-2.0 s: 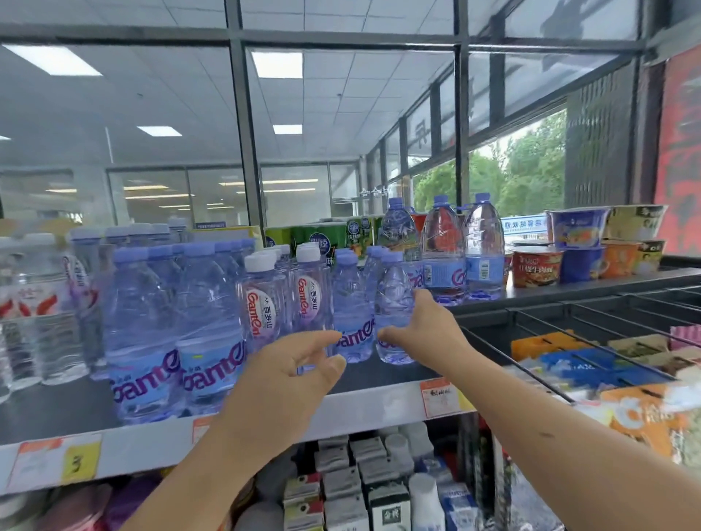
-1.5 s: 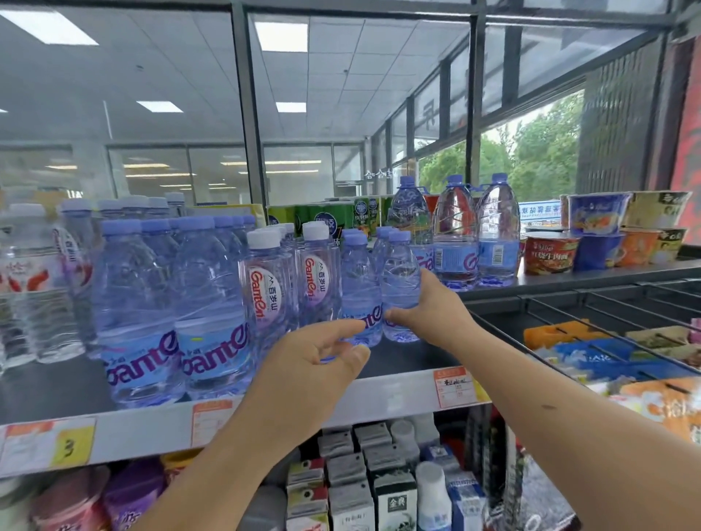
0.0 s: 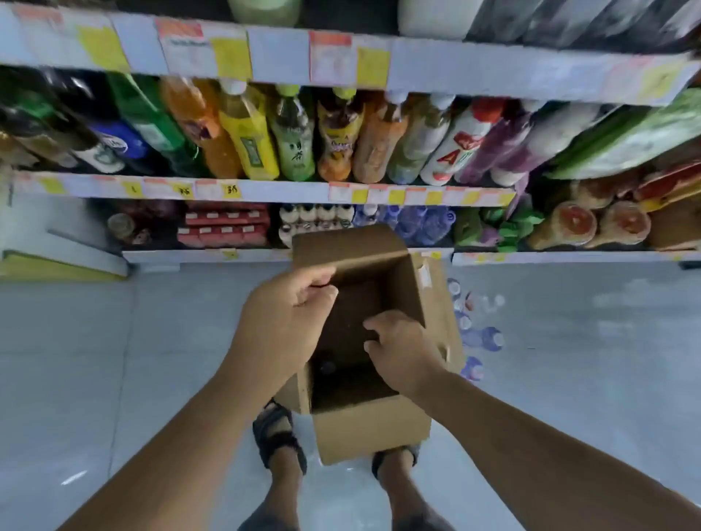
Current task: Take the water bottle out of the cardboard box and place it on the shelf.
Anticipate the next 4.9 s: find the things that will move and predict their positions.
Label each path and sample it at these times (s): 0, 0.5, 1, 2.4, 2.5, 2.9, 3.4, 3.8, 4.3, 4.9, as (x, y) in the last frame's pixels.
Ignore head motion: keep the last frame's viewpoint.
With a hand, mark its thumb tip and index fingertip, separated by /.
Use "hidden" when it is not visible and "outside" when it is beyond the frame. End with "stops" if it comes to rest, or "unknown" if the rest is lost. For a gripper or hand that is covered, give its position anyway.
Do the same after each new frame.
right hand: (366, 339)/(362, 320) (331, 304)/(325, 295) (334, 304)/(330, 299) unknown

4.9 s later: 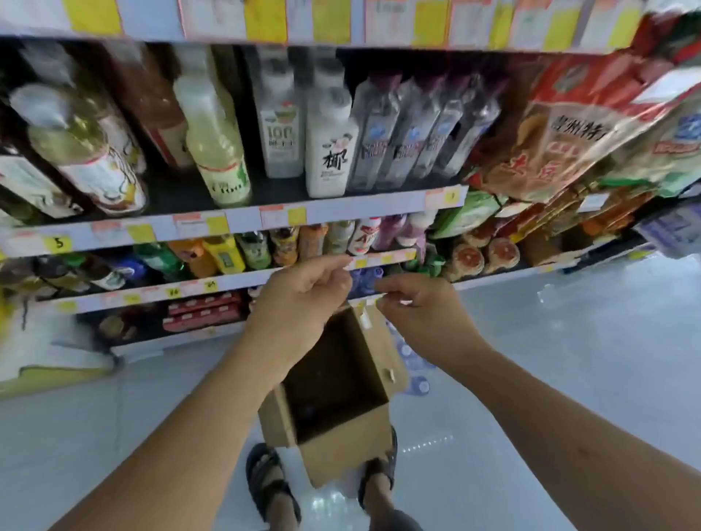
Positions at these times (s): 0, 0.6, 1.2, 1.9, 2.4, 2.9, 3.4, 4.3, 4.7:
small round purple-capped water bottle: (305, 403) (305, 403) (313, 398) (349, 375) hidden hidden hidden hidden hidden
left hand: (347, 275)/(362, 259) (302, 352)/(309, 345) (296, 348)/(306, 341) (296, 277)/(338, 283) unknown
right hand: (384, 301)/(372, 289) (313, 397)/(310, 392) (304, 407)/(299, 403) (369, 339)/(351, 312) unknown

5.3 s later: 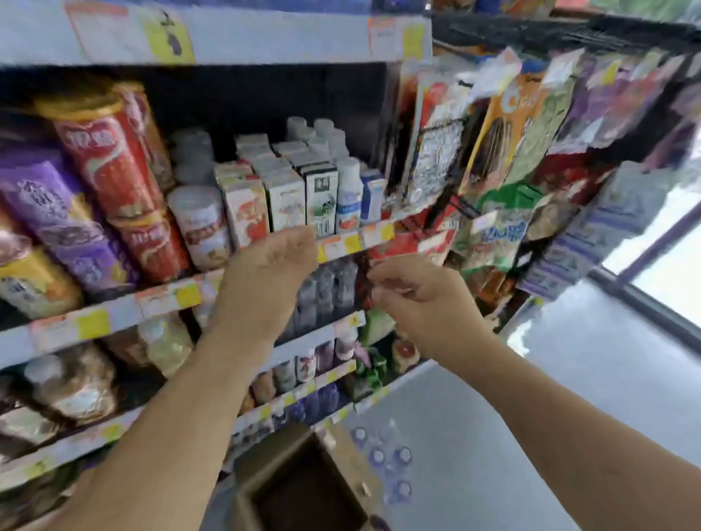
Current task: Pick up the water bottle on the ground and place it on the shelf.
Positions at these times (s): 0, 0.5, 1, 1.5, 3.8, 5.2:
tall square Ganten water bottle: (399, 490) (399, 490) (396, 492) (398, 482) hidden outside
left hand: (313, 243)/(318, 230) (341, 434)/(347, 428) (382, 453)/(388, 454) (380, 462)/(383, 455) unknown
right hand: (380, 288)/(367, 276) (417, 483)/(410, 477) (405, 500)/(403, 495) (408, 485)/(406, 476) unknown

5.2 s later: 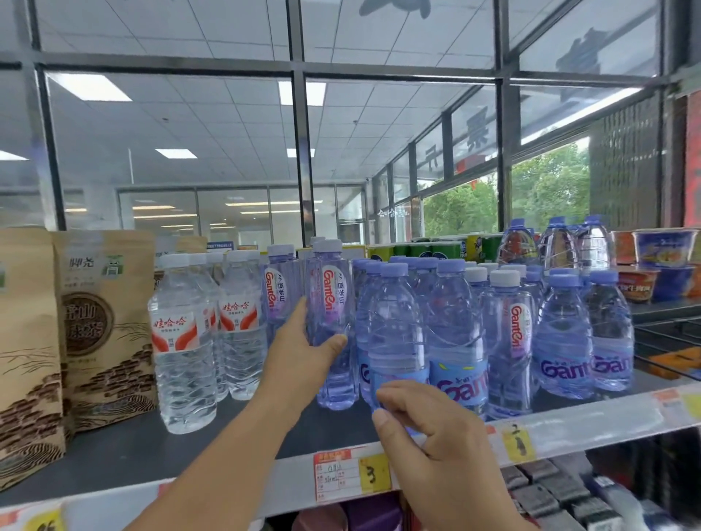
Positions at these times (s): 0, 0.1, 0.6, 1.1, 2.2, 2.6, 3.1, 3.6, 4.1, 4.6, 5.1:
tall square Ganten water bottle: outside outside outside outside outside outside outside outside (420, 396) (268, 331) (283, 329)
left hand: (343, 333)/(304, 290) (351, 336)/(318, 289) (520, 519)/(506, 468) outside outside outside outside unknown
right hand: (376, 414)/(371, 398) (392, 409)/(385, 397) outside/(541, 505) outside outside outside outside outside outside/(402, 417) (252, 399)/(282, 331) (301, 415)/(309, 378)

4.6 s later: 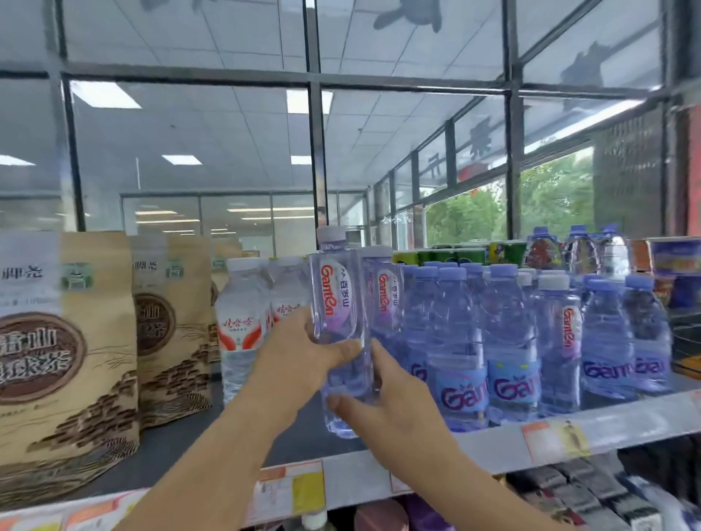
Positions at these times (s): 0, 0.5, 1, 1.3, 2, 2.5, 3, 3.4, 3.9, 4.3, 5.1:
tall square Ganten water bottle: (341, 332) (339, 331) (339, 330) (337, 310) stops
tall square Ganten water bottle: outside outside outside outside outside outside outside outside outside outside (637, 501)
left hand: (356, 347)/(343, 325) (352, 341)/(336, 315) (361, 340)/(327, 293) (420, 370)/(397, 320) outside outside outside outside outside outside (686, 493)/(603, 394)
right hand: (332, 395)/(350, 332) (377, 411)/(380, 376) (375, 405)/(378, 375) (416, 404)/(410, 384) outside outside outside outside outside outside outside/(599, 485)

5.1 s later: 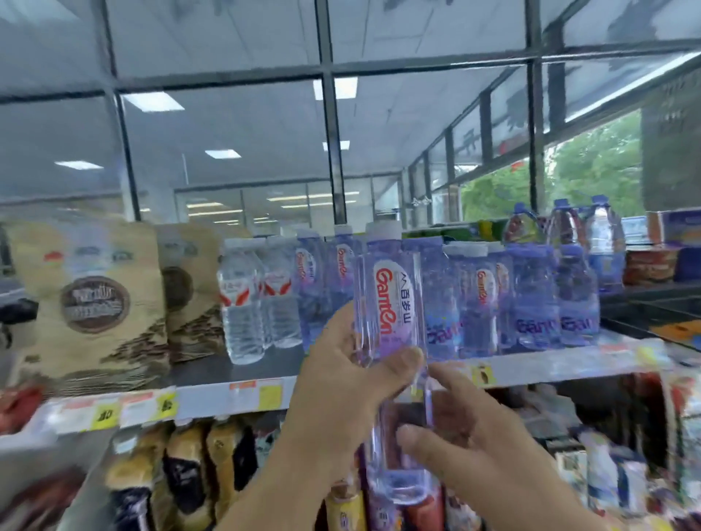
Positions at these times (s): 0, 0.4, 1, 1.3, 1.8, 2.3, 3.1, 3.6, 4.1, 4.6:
tall square Ganten water bottle: (392, 361) (324, 274) (341, 290) (348, 296) (348, 296) (343, 295) hidden hidden hidden hidden
left hand: (424, 359)/(404, 310) (345, 303)/(323, 266) (356, 307)/(339, 295) (366, 309)/(332, 288) (363, 315)/(332, 286) (433, 388)/(437, 365) outside outside outside outside
right hand: (399, 448)/(402, 366) (308, 335)/(326, 311) (357, 338)/(361, 314) (374, 352)/(372, 334) (377, 367)/(373, 356) (432, 396)/(427, 385) outside outside outside outside

